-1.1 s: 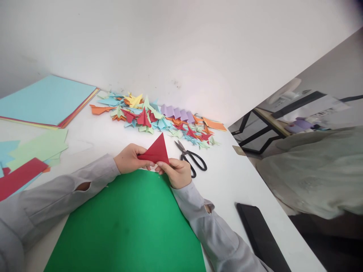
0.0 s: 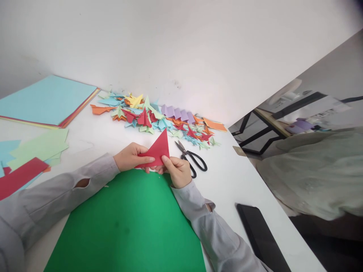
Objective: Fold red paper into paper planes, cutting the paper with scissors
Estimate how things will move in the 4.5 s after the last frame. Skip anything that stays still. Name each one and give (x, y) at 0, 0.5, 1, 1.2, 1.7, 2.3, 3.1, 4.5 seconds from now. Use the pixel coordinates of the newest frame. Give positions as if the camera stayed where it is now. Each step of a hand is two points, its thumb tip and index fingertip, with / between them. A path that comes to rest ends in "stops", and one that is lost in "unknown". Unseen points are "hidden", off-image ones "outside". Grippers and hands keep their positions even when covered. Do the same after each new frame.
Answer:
folded red paper: (158, 153) (158, 156) (159, 157) (157, 159) stops
left hand: (159, 162)/(152, 168) (159, 165)/(153, 170) (158, 164)/(153, 170) (158, 154)/(151, 167) (155, 155)/(143, 165) (156, 157)/(141, 164) (155, 156)/(161, 147) (155, 161)/(155, 160)
right hand: (162, 156)/(157, 166) (168, 153)/(163, 163) (163, 157)/(162, 163) (162, 157)/(161, 164) (160, 157)/(158, 163) (161, 156)/(162, 166) (163, 154)/(166, 166) (157, 160)/(160, 164)

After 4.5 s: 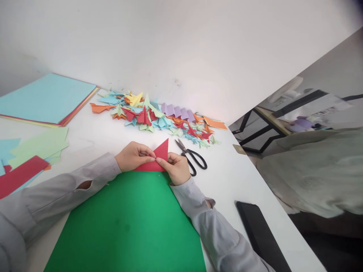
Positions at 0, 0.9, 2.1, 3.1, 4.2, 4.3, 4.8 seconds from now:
folded red paper: (158, 159) (159, 156) (155, 149) (156, 149) (153, 151) (153, 152) (156, 150)
left hand: (156, 160)/(155, 159) (157, 156)/(151, 157) (155, 150)/(149, 149) (157, 151)/(150, 151) (152, 141)/(153, 141) (152, 140)/(152, 139) (158, 159)/(158, 147)
right hand: (157, 158)/(161, 163) (157, 159)/(160, 160) (161, 151)/(163, 161) (157, 155)/(160, 167) (161, 160)/(159, 156) (161, 161)/(159, 156) (162, 155)/(162, 157)

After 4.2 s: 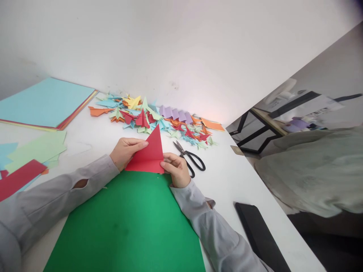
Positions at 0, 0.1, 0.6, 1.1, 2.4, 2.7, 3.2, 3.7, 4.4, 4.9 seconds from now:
folded red paper: (151, 153) (151, 154) (153, 152) (153, 155) (152, 154) (154, 151) (157, 149) (162, 148) (160, 142) (161, 139)
left hand: (150, 143)/(151, 143) (149, 142)/(150, 142) (156, 161)/(156, 149) (155, 157)/(153, 144) (156, 155)/(154, 145) (141, 132)/(154, 140) (154, 155)/(150, 139) (157, 159)/(150, 136) (155, 150)/(145, 138) (154, 144)/(144, 135)
right hand: (159, 162)/(157, 158) (159, 163)/(157, 158) (160, 157)/(160, 159) (158, 163)/(160, 156) (160, 160)/(160, 150) (161, 154)/(160, 158) (162, 153)/(169, 148) (155, 157)/(159, 155) (153, 150)/(158, 147) (166, 144)/(164, 144)

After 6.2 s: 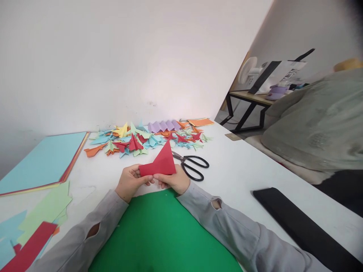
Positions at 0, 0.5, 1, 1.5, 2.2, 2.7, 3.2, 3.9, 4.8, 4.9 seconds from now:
folded red paper: (161, 162) (156, 160) (155, 161) (158, 167) (161, 163) (165, 159) (160, 162) (154, 163) stops
left hand: (156, 176)/(152, 174) (152, 174)/(148, 172) (149, 174)/(145, 172) (156, 183)/(153, 170) (153, 178)/(149, 163) (145, 170)/(142, 159) (156, 175)/(150, 162) (154, 177)/(149, 166) (147, 169)/(142, 167) (148, 169)/(142, 167)
right hand: (152, 174)/(158, 180) (162, 167)/(171, 171) (162, 166)/(163, 169) (154, 180)/(153, 170) (157, 176)/(159, 170) (162, 171)/(165, 167) (156, 176)/(158, 170) stops

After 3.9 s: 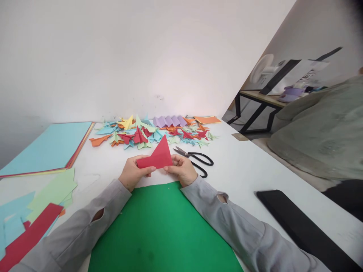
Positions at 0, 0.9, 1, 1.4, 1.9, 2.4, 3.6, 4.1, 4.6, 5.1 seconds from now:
folded red paper: (158, 156) (157, 154) (157, 154) (164, 159) (162, 157) (164, 159) (162, 155) (162, 152) (160, 164) (159, 162)
left hand: (158, 169)/(153, 159) (152, 161)/(146, 159) (152, 161)/(147, 159) (161, 171)/(155, 164) (160, 170)/(154, 165) (160, 171)/(153, 166) (148, 154)/(146, 157) (152, 159)/(150, 161) (162, 168)/(157, 176) (160, 163)/(152, 174)
right hand: (163, 168)/(165, 160) (164, 169)/(167, 161) (163, 170)/(165, 161) (158, 173)/(160, 174) (159, 172)/(157, 178) (158, 171)/(161, 183) (162, 163)/(169, 181) (167, 156)/(164, 168) (161, 166)/(161, 176) (156, 176)/(155, 180)

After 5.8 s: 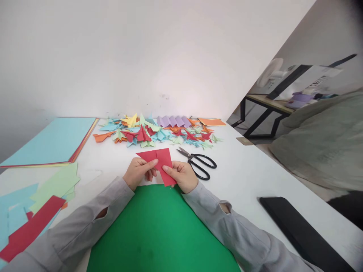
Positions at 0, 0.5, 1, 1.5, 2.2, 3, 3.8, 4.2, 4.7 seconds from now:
folded red paper: (161, 162) (161, 161) (160, 161) (153, 158) (151, 158) (137, 147) (135, 151) (136, 151) (140, 152)
black-handled scissors: (195, 160) (195, 160) (195, 160) (195, 160) (195, 160) (192, 160) (174, 170) (166, 184) (166, 183)
left hand: (161, 161)/(157, 174) (148, 148)/(150, 162) (143, 145)/(150, 161) (158, 158)/(154, 171) (158, 160)/(157, 165) (143, 150)/(145, 153) (143, 151)/(142, 150) (144, 152)/(143, 152) (149, 154)/(147, 154)
right hand: (162, 166)/(163, 172) (162, 165)/(165, 173) (162, 164)/(165, 173) (161, 167)/(162, 173) (159, 169)/(163, 175) (193, 167)/(189, 153) (169, 170)/(167, 158) (171, 163)/(145, 178) (171, 164)/(147, 176)

